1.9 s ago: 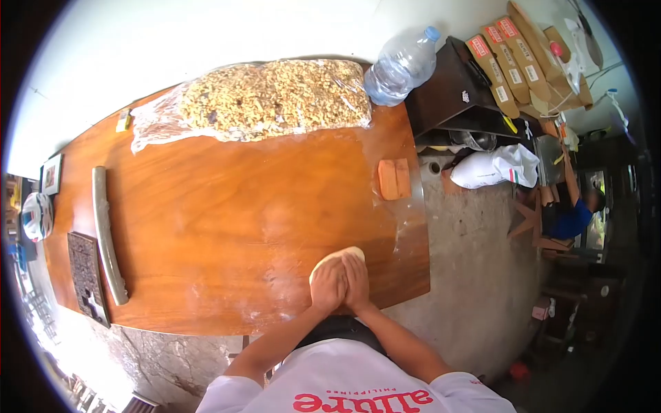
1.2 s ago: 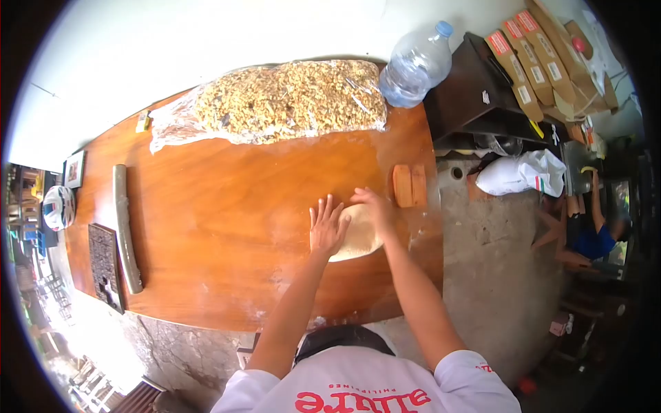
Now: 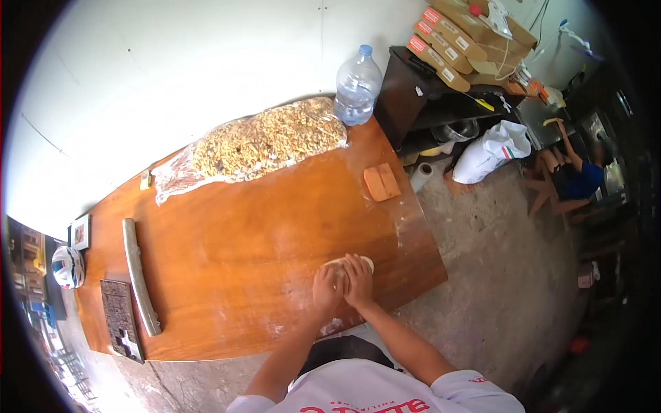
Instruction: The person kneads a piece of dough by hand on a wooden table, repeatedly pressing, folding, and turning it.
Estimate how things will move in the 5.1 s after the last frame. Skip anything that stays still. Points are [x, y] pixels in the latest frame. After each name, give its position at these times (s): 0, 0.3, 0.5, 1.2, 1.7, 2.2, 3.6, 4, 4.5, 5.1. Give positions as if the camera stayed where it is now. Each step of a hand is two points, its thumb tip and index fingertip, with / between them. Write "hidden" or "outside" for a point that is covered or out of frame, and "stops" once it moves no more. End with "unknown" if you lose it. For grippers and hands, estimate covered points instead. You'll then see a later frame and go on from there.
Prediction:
pale lump of dough: [348, 271] [344, 259] [336, 238] [335, 252] [338, 272] [339, 274] [330, 265] [330, 277] [343, 279] [335, 232]
left hand: [341, 271]/[339, 261] [330, 245]/[327, 234] [318, 219]/[313, 207] [331, 264]/[320, 268] [316, 251]/[308, 244] [320, 265]/[321, 268] [305, 269]/[303, 271] [315, 249]/[315, 251] [336, 275]/[331, 259] [324, 224]/[308, 217]
right hand: [340, 272]/[342, 258] [335, 244]/[339, 231] [327, 216]/[329, 204] [337, 231]/[339, 217] [325, 295]/[321, 281] [329, 269]/[330, 258] [330, 266]/[329, 250] [321, 245]/[319, 240] [336, 283]/[337, 268] [341, 188]/[337, 188]

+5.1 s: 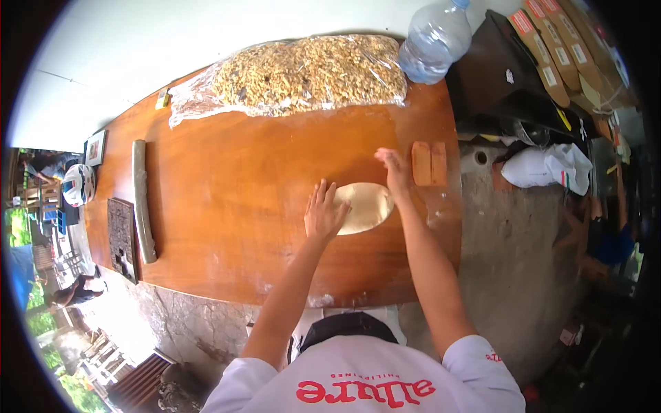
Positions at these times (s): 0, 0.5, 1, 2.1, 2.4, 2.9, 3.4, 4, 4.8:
pale lump of dough: [356, 209] [343, 246] [345, 258] [361, 198] [341, 220] [332, 233] [341, 256] [351, 203] [349, 252]
left hand: [346, 196]/[331, 180] [318, 233]/[316, 226] [325, 242]/[326, 238] [353, 190]/[347, 173] [330, 227]/[321, 222] [307, 208]/[313, 206] [330, 245]/[331, 227] [342, 194]/[329, 177] [346, 227]/[344, 221]
right hand: [380, 159]/[375, 156] [346, 260]/[348, 243] [334, 245]/[340, 231] [399, 148]/[389, 141] [351, 195]/[348, 184] [327, 184]/[331, 184] [332, 260]/[334, 245] [343, 163]/[340, 157] [356, 243]/[362, 229]

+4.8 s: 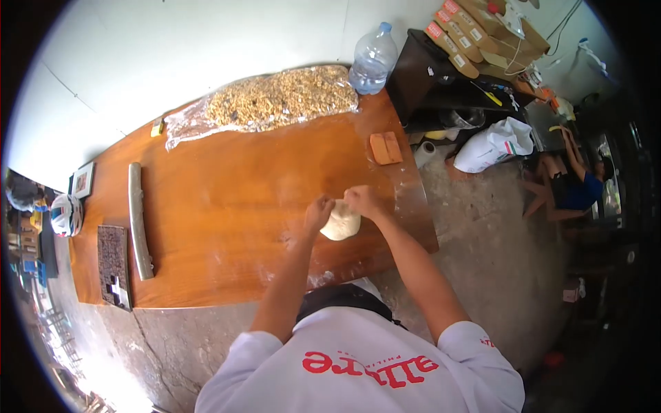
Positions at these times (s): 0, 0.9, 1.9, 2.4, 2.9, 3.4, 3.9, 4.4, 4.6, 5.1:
pale lump of dough: [339, 220] [331, 179] [338, 229] [339, 203] [347, 190] [333, 225] [330, 238] [344, 208] [346, 188] [331, 209]
left hand: [332, 199]/[329, 198] [322, 163]/[312, 152] [331, 206]/[331, 207] [333, 189]/[330, 175] [337, 187]/[326, 179] [314, 239]/[312, 236] [328, 213]/[324, 214] [340, 188]/[338, 175] [340, 153]/[334, 142] [324, 212]/[313, 213]
right hand: [344, 206]/[345, 197] [327, 147]/[329, 145] [340, 198]/[340, 195] [331, 197]/[333, 184] [354, 150]/[349, 152] [322, 235]/[324, 217] [328, 224]/[329, 212] [345, 194]/[348, 184] [349, 166]/[351, 159] [342, 195]/[341, 185]

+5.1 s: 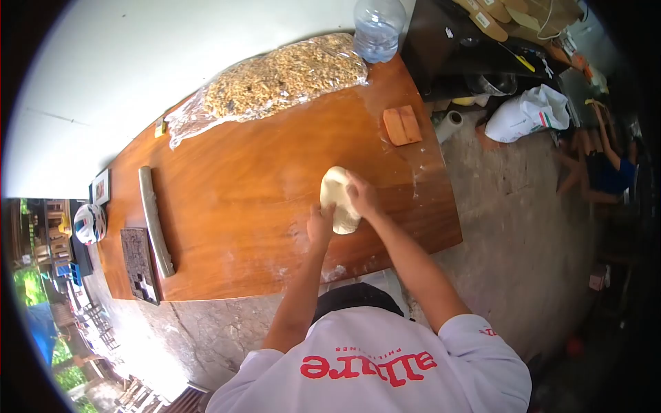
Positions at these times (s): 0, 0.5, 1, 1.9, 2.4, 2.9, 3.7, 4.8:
pale lump of dough: [340, 200] [348, 218] [351, 233] [351, 203] [345, 217] [340, 220] [347, 217] [353, 219]
left hand: [333, 204]/[322, 203] [331, 188]/[334, 191] [337, 223]/[335, 207] [331, 188]/[330, 178] [327, 225]/[323, 211] [329, 230]/[322, 209] [332, 227]/[321, 219] [356, 229]/[348, 220]
right hand: [351, 185]/[349, 174] [343, 182]/[343, 182] [342, 211]/[344, 197] [336, 205]/[344, 185] [344, 202]/[350, 190] [340, 229]/[350, 204] [362, 203]/[361, 184] [347, 229]/[353, 217]

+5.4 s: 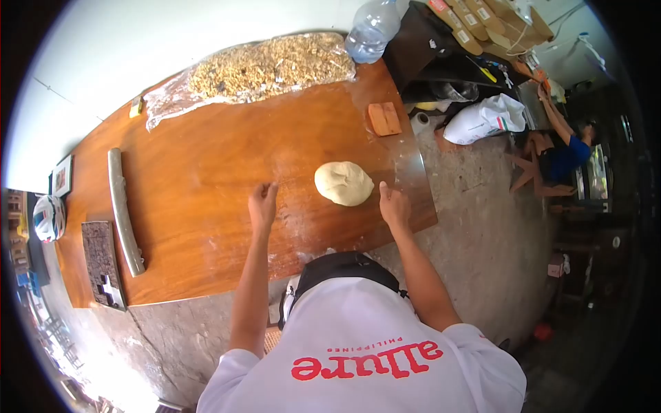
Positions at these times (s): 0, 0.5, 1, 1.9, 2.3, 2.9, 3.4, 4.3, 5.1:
pale lump of dough: [344, 183] [350, 188] [344, 167] [332, 190] [343, 203] [331, 145] [341, 179] [349, 210] [347, 167]
left hand: [276, 180]/[276, 183] [339, 174]/[332, 163] [323, 147]/[312, 139] [304, 164]/[298, 165] [335, 208]/[328, 193] [319, 125]/[315, 117] [338, 184]/[327, 191] [346, 205]/[342, 190] [345, 168]/[325, 165]
right hand: [379, 184]/[385, 191] [338, 174]/[337, 163] [322, 142]/[322, 128] [323, 153]/[326, 147] [337, 211]/[335, 197] [322, 113]/[325, 102] [346, 148]/[349, 140] [342, 212]/[343, 197] [347, 127]/[345, 122]

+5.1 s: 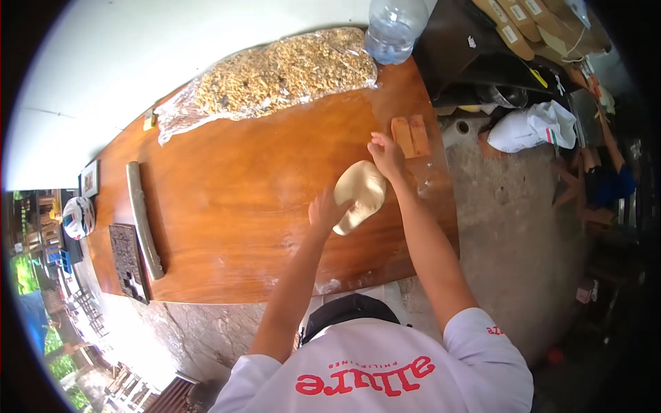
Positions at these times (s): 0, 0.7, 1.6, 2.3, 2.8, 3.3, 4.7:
pale lump of dough: [358, 196] [352, 254] [355, 194] [339, 242] [348, 240] [352, 198] [337, 180]
left hand: [354, 201]/[334, 194] [346, 224]/[349, 223] [344, 180]/[337, 163] [323, 208]/[324, 207] [343, 237]/[339, 216] [343, 194]/[332, 180] [319, 160]/[315, 147]
right hand: [361, 150]/[360, 143] [362, 227]/[363, 224] [360, 146]/[358, 146] [334, 200]/[339, 198] [344, 231]/[347, 216] [356, 129]/[349, 132] [323, 153]/[327, 139]

